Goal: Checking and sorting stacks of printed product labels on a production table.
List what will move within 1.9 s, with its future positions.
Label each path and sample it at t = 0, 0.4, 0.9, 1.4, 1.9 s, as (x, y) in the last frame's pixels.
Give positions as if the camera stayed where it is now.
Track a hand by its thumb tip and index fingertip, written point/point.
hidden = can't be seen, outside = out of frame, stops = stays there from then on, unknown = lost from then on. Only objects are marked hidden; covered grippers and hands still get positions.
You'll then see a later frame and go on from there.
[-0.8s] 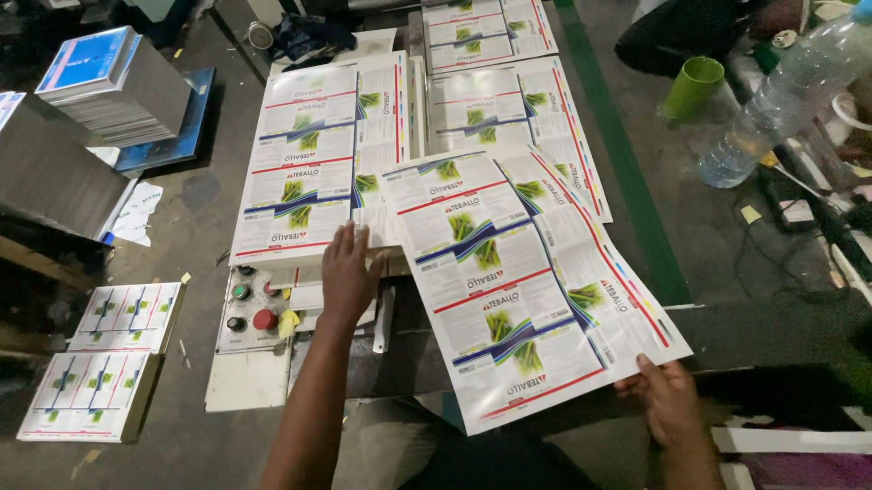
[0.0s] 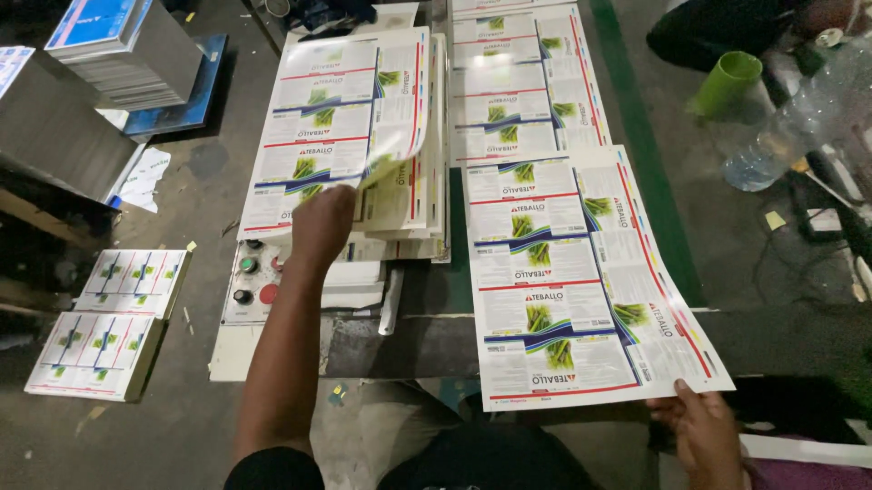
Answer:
printed label sheet: (579, 279) (561, 257) (555, 192) stops
printed label sheet: (338, 136) (352, 178) (363, 215) (429, 254) (522, 272)
left hand: (354, 200)/(353, 210) (382, 247)/(377, 254) (422, 298)/(420, 289) (533, 370)/(531, 349) (390, 236)/(379, 220)
right hand: (678, 382)/(672, 372) (645, 365)/(640, 354) (624, 331)/(627, 319) (550, 348)/(536, 346) (640, 358)/(631, 349)

